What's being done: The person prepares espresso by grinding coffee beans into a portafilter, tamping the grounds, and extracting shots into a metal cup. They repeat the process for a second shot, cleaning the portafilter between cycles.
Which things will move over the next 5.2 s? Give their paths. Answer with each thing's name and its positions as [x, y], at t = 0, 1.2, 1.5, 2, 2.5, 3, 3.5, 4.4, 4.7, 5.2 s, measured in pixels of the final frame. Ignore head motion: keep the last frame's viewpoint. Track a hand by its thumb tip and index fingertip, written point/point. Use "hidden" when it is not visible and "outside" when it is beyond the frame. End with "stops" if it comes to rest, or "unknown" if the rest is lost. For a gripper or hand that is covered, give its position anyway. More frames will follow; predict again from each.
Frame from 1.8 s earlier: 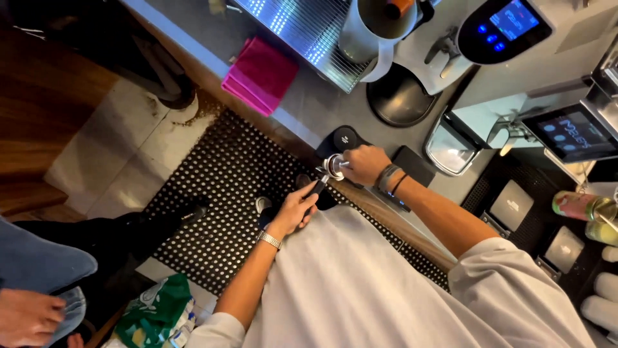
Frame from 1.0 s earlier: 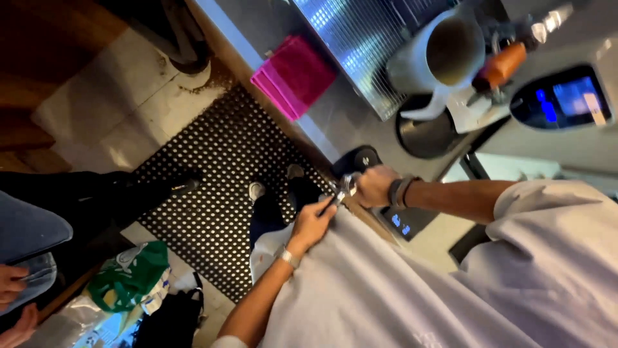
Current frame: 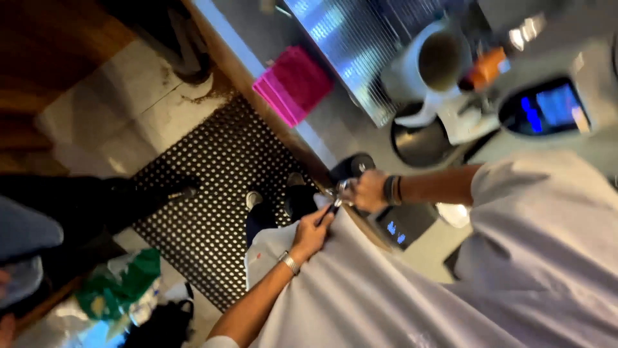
black-handled portafilter: [339, 198] [349, 176] [358, 90] outside outside [353, 32] [348, 18] stops
silver metal tamper: [349, 189] [373, 194] stops
translucent plastic pitcher: [428, 68] [428, 68] [428, 68] [428, 68] [428, 68] [428, 68] [425, 72] [368, 18] stops
left hand: [332, 213]/[332, 203] [325, 186]/[331, 182] [343, 119]/[310, 85] [267, 72]/[263, 42] [268, 45]/[269, 35] outside outside [264, 83]/[249, 119] [229, 37]/[230, 15] [155, 25]/[157, 25]
right hand: [352, 201]/[347, 193] [339, 206]/[328, 200] [321, 114]/[319, 115] outside outside [377, 14]/[353, 1] [417, 104]/[401, 115] [370, 84]/[371, 79] outside outside

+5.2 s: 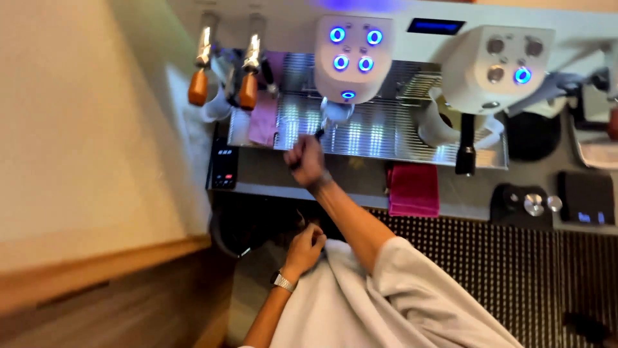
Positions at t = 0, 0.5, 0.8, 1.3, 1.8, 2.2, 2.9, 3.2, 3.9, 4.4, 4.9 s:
black-handled portafilter: [327, 120] [409, 203] [407, 208] [377, 221] [334, 228] [330, 234] [326, 225] [330, 235] [340, 231] [352, 233] [357, 234]
dark brown rag: hidden hidden hidden hidden hidden [287, 235] [302, 250] [302, 239] [313, 248] [330, 238] [331, 249]
left hand: [325, 236]/[322, 233] [315, 231]/[310, 233] [306, 236]/[302, 240] [288, 203]/[284, 210] [308, 246]/[306, 248] [322, 244]/[293, 229] [304, 259]/[296, 255] [322, 238]/[293, 237] [315, 261]/[309, 259] [352, 235]/[323, 225] [326, 256]/[300, 247]
right hand: [301, 133]/[307, 148] [392, 224]/[401, 230] [393, 230]/[399, 234] [379, 248]/[384, 244] [346, 244]/[348, 249] [334, 242]/[342, 252] [338, 230]/[343, 238] [338, 242]/[346, 251] [354, 237]/[365, 244] [365, 242]/[373, 251] [375, 249]/[378, 239]

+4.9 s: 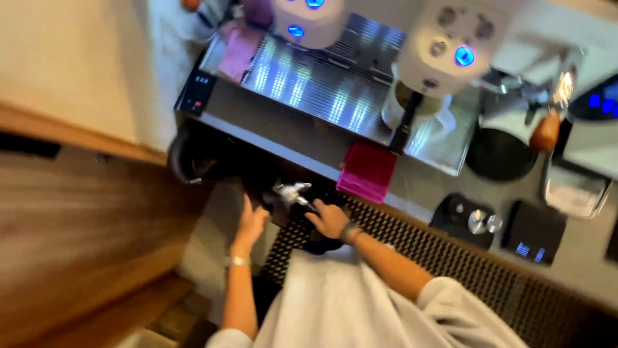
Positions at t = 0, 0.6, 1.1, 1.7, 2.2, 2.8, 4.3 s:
black-handled portafilter: [296, 196] [494, 221] [572, 237] [564, 237] [564, 237] [564, 237] [576, 242]
left hand: [264, 208]/[246, 195] [511, 248]/[488, 231] [568, 243]/[552, 224] [601, 224]/[610, 181] [588, 158]/outside [565, 208]/[553, 215] [564, 240]/[586, 226]
right hand: [307, 214]/[315, 207] [488, 246]/[469, 237] [563, 280]/[576, 270] [553, 283]/[577, 266] [573, 281]/[582, 268] [561, 282]/[574, 263] [562, 286]/[571, 266]

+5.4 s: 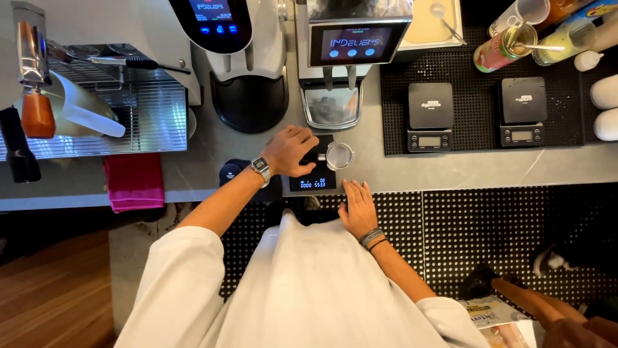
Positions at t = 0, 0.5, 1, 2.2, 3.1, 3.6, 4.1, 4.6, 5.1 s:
black-handled portafilter: [328, 157] [328, 156] [270, 106] [238, 81] stops
folded magenta cloth: [134, 183] [134, 183] [134, 183] [134, 183] [356, 189] [370, 179] [310, 219] [185, 212] [137, 176]
left hand: [315, 163]/[317, 144] [318, 167]/[313, 148] [274, 129]/[261, 125] [191, 182]/[193, 177] [328, 242]/[342, 228] [353, 216]/[359, 208] [295, 206]/[291, 197] [155, 201]/[159, 203] [134, 180]/[121, 172]
right hand: [342, 203]/[343, 180] [343, 202]/[342, 194] [339, 229]/[347, 231] [296, 191]/[290, 187] [363, 184]/[372, 170] [359, 185]/[350, 169] [299, 205]/[285, 192] [176, 208]/[176, 198] [169, 221]/[173, 217]

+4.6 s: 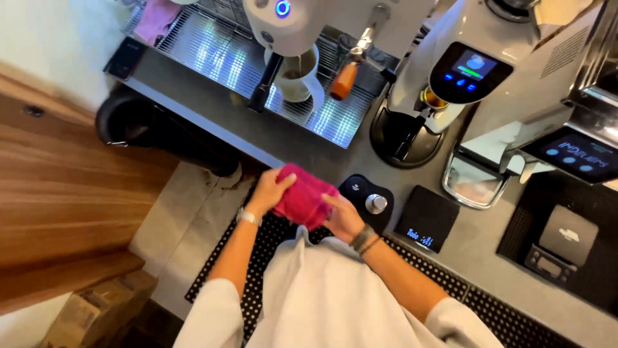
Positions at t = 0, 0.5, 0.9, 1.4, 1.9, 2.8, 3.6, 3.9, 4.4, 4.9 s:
folded magenta cloth: [305, 196] [280, 145] stops
small orange-handled brush: hidden hidden hidden hidden hidden [193, 91] [261, 113] hidden hidden hidden
left hand: [299, 175]/[297, 178] [278, 147]/[274, 136] [259, 125]/[257, 129] [261, 110]/[257, 101] [245, 101]/[244, 95] [210, 90]/[195, 88] [259, 124]/[256, 119] [284, 103]/[278, 96] [353, 171]/[348, 182] [420, 121]/[409, 113]
right hand: [318, 192]/[315, 183] [291, 196]/[291, 194] [319, 221]/[320, 219] [317, 222]/[314, 218] [316, 221]/[315, 218] [308, 216]/[310, 214] [309, 216]/[310, 213] [318, 218]/[319, 214] [364, 218]/[362, 206] [399, 256]/[392, 245]

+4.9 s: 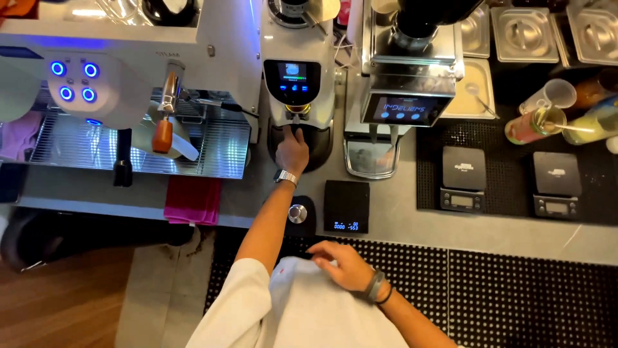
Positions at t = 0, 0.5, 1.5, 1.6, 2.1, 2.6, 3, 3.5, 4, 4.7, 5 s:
black-handled portafilter: [295, 120] [295, 121] [295, 120] [295, 121] [295, 120] [296, 130] [356, 188] [362, 201] [362, 201] [354, 212] [310, 250]
left hand: [297, 131]/[289, 127] [299, 130]/[287, 128] [300, 132]/[289, 131] [300, 132]/[289, 131] [299, 123]/[290, 131] [300, 143]/[289, 148] [353, 198]/[343, 186] [359, 216]/[355, 186] [349, 193]/[345, 178] [351, 226]/[338, 215] [304, 266]/[294, 253]
right hand: [316, 259]/[310, 252] [371, 223]/[353, 242] [396, 226]/[402, 219] [396, 225]/[394, 221] [391, 224]/[394, 218] [393, 236]/[403, 217] [398, 201]/[388, 193] [393, 213]/[388, 211] [387, 242]/[385, 236] [385, 215]/[383, 204] [330, 199]/[294, 222]

